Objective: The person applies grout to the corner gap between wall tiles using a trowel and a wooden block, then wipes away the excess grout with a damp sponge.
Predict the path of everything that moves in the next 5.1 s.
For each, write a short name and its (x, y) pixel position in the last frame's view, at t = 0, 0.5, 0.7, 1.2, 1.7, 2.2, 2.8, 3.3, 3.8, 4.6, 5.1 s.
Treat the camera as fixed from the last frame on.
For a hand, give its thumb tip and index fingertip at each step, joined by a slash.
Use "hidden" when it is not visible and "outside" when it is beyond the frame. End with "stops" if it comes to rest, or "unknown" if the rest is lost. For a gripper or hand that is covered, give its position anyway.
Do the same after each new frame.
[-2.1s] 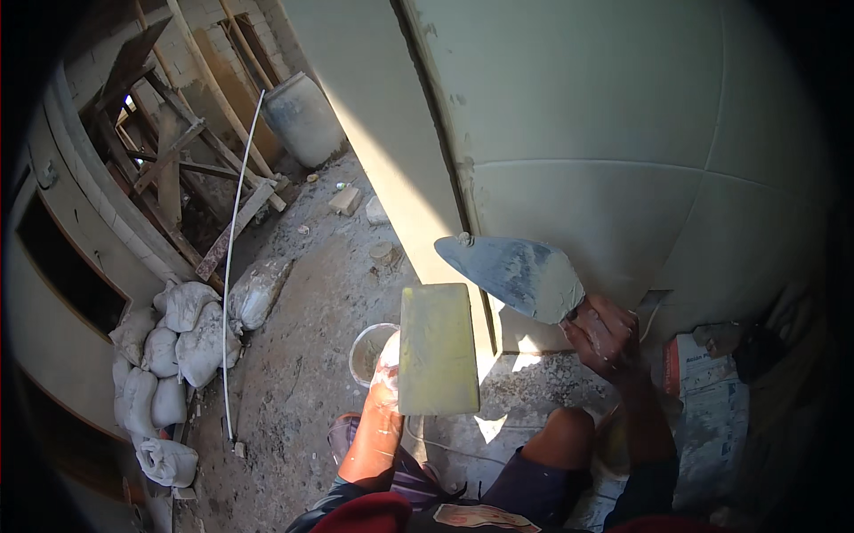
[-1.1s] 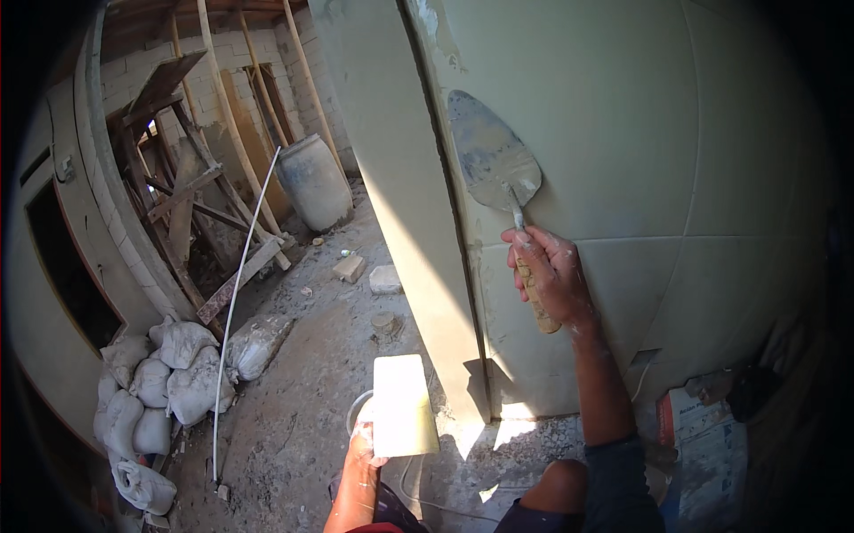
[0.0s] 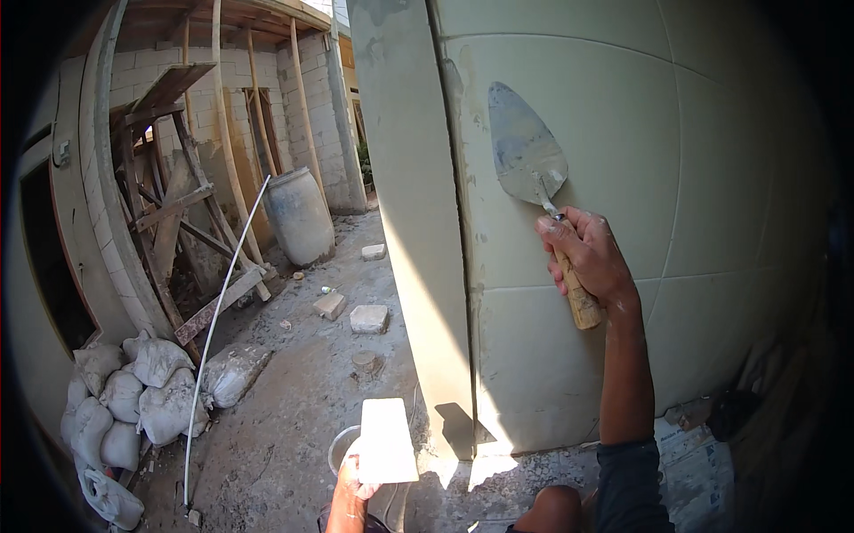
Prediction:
pointed steel trowel with wooden handle: (539, 180) (486, 142) (489, 154) (498, 147) (490, 202) (476, 241) (492, 238) (512, 328) (409, 442) (361, 462) (361, 443)
yellowish rectangular block float: (387, 440) (384, 441) (380, 441) (383, 443) (379, 450) (377, 454) (392, 453) (391, 451) (297, 446) (297, 460) (305, 457)
left hand: (362, 437)/(380, 430) (361, 439)/(377, 431) (356, 440)/(374, 429) (362, 444)/(378, 433) (358, 449)/(373, 437) (354, 459)/(367, 445) (376, 456)/(383, 443) (369, 455)/(384, 436) (288, 455)/(292, 441) (286, 467)/(289, 454) (293, 464)/(296, 452)
right hand: (546, 209)/(545, 237) (520, 131)/(488, 156) (524, 142)/(496, 169) (536, 139)/(509, 165) (524, 194)/(507, 223) (504, 232)/(492, 262) (520, 234)/(506, 265) (540, 328)/(525, 353) (437, 452)/(445, 448) (365, 462)/(365, 462) (387, 449)/(383, 450)

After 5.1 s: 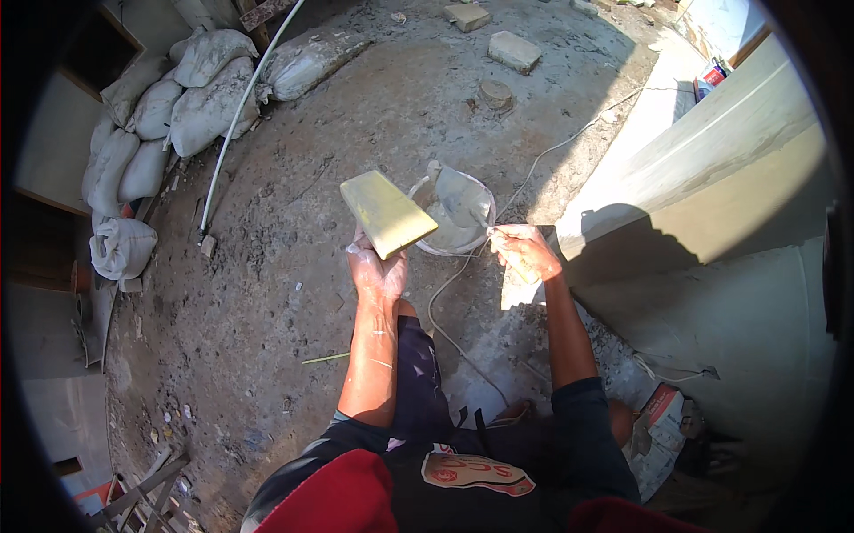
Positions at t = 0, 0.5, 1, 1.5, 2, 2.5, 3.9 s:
pointed steel trowel with wooden handle: (467, 211) (561, 232) (694, 331) (642, 396) (758, 391) hidden (795, 277)
yellowish rectangular block float: (387, 213) (475, 194) (610, 263) (597, 317) (626, 299) (571, 282) (531, 269)
left hand: (365, 221)/(375, 201) (445, 205)/(470, 183) (568, 252)/(612, 240) (594, 275)/(618, 287) (614, 284)/(632, 281) (563, 266)/(586, 259) (518, 248)/(541, 247)
right hand: (498, 237)/(490, 233) (580, 283)/(595, 264) (697, 417)/(686, 378) (622, 436)/(628, 445) (721, 433)/(726, 447) unknown

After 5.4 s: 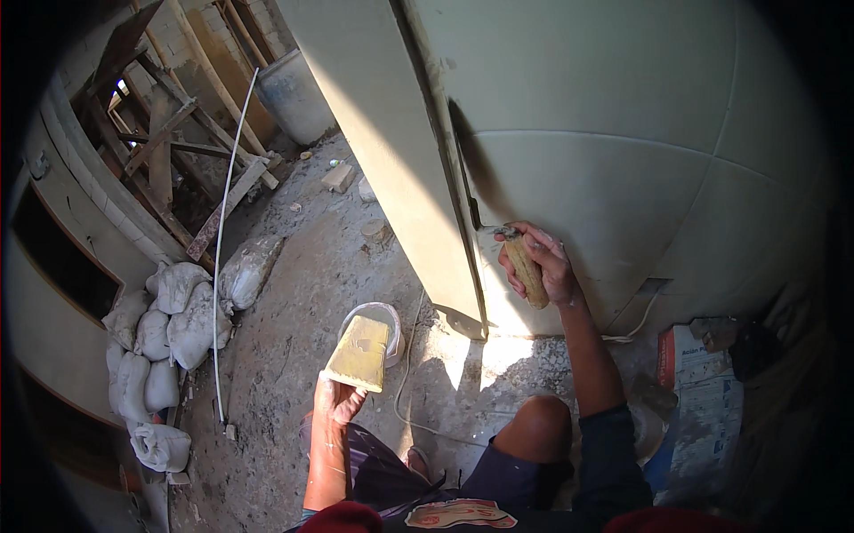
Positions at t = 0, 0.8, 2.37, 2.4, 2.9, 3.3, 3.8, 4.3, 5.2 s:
pointed steel trowel with wooden handle: (480, 217) (427, 20) outside outside outside hidden hidden hidden hidden
yellowish rectangular block float: (360, 352) (367, 344) (361, 339) (360, 339) (355, 340) (355, 334) (355, 334) (351, 334) (349, 328)
left hand: (337, 350)/(356, 341) (345, 338)/(364, 327) (339, 333)/(359, 320) (338, 333)/(358, 320) (365, 362)/(352, 330) (366, 358)/(350, 329) (367, 361)/(352, 333) (363, 361)/(349, 334) (359, 355)/(345, 326)
right hand: (528, 233)/(498, 234) (492, 29)/(453, 50) outside outside outside unknown

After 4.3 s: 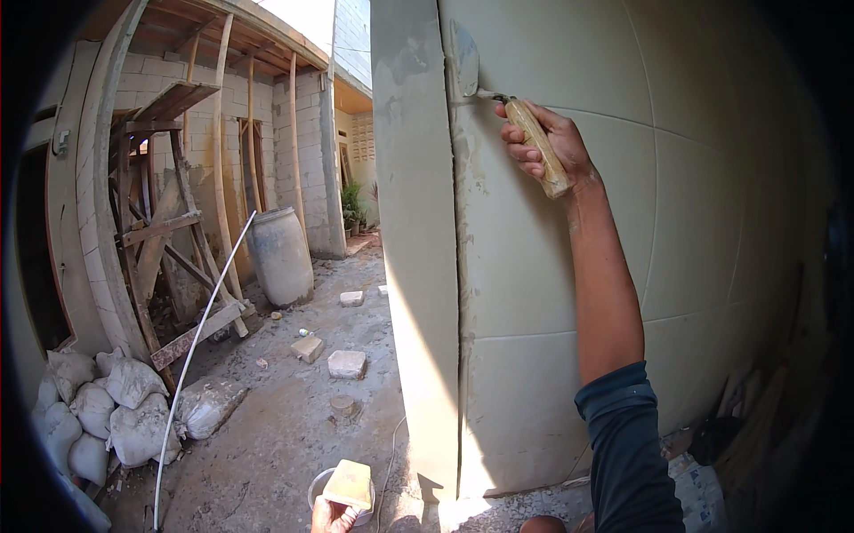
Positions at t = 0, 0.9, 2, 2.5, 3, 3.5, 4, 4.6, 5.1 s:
pointed steel trowel with wooden handle: (483, 93) (477, 61) (457, 38) (463, 44) (478, 67) (488, 66) (471, 120) (468, 131) (455, 49)
yellowish rectangular block float: (348, 484) (345, 480) (344, 481) (342, 482) (338, 484) (342, 486) (356, 490) (369, 490) (361, 493)
left hand: (359, 508)/(346, 484) (353, 503)/(341, 478) (357, 501)/(341, 478) (357, 504)/(340, 479) (349, 507)/(330, 483) (354, 508)/(339, 484) (366, 511)/(355, 490) (354, 505)/(360, 496) (333, 493)/(351, 485)
right hand: (520, 96)/(490, 107) (513, 63)/(488, 73) (493, 38)/(472, 48) (505, 47)/(482, 55) (518, 73)/(491, 80) (529, 64)/(501, 79) (518, 118)/(529, 130) (515, 131)/(525, 127) (502, 45)/(512, 59)

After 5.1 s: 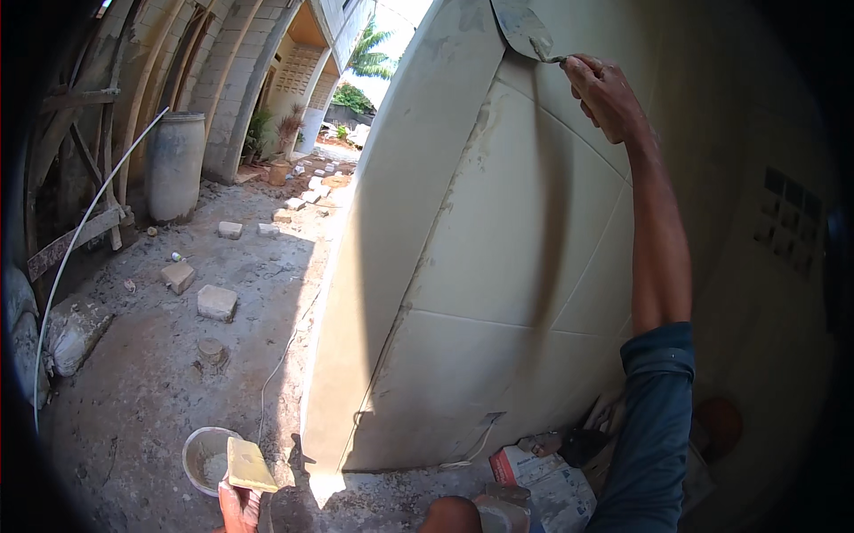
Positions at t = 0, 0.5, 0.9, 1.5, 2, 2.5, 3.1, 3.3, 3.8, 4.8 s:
pointed steel trowel with wooden handle: (534, 37) (320, 413) (221, 468) (220, 477) stops
yellowish rectangular block float: (250, 465) (160, 481) (140, 514) (199, 473) (294, 500) (312, 497) (291, 476) (287, 472) (288, 479) (290, 424)
yellow sponge: hidden hidden hidden (477, 522) hidden hidden (489, 517) (497, 520) (481, 500) (397, 380)
left hand: (220, 465)/(236, 455) (141, 498)/(150, 486) (123, 516)/(126, 505) (187, 484)/(193, 475) (274, 497)/(282, 490) (301, 495)/(303, 485) (280, 475)/(284, 461) (270, 468)/(277, 456) (277, 478)/(280, 465) (279, 423)/(278, 402)
right hand: (572, 61)/(564, 73) (359, 433)/(359, 424) (220, 463)/(219, 469) (503, 485)/(501, 487) (468, 530)/(465, 532) (475, 516)/(465, 521) (491, 498)/(485, 499) (498, 502)/(491, 500) (479, 521)/(485, 520) (450, 350)/(411, 348)

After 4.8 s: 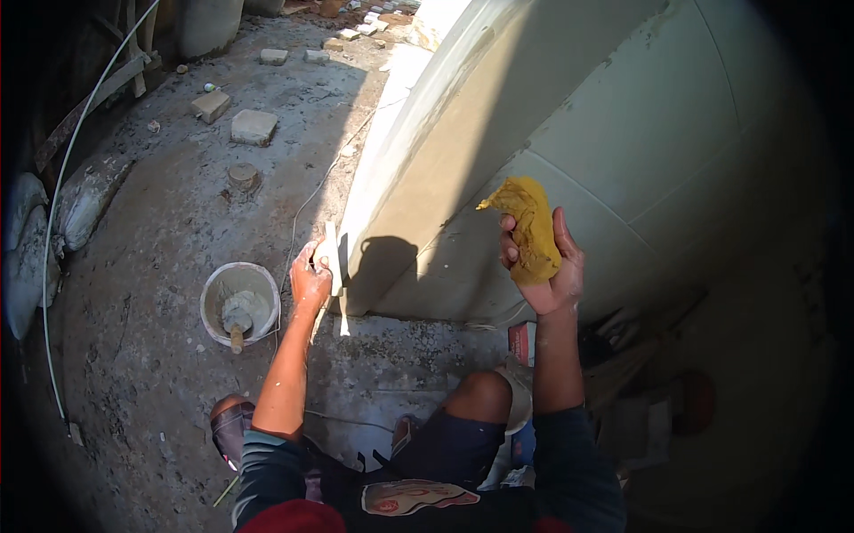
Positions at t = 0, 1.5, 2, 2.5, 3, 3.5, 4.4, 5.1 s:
yellowish rectangular block float: (332, 259) (307, 272) (298, 271) (295, 275) (304, 223) (450, 19) outside outside
yellow sponge: (526, 227) hidden (470, 49) (428, 142) (397, 222) (423, 285) (422, 280) (456, 258)
left hand: (320, 257)/(323, 232) (293, 276)/(297, 256) (280, 263)/(287, 247) (278, 270)/(277, 255) (289, 215)/(280, 192) (439, 15)/outside outside outside

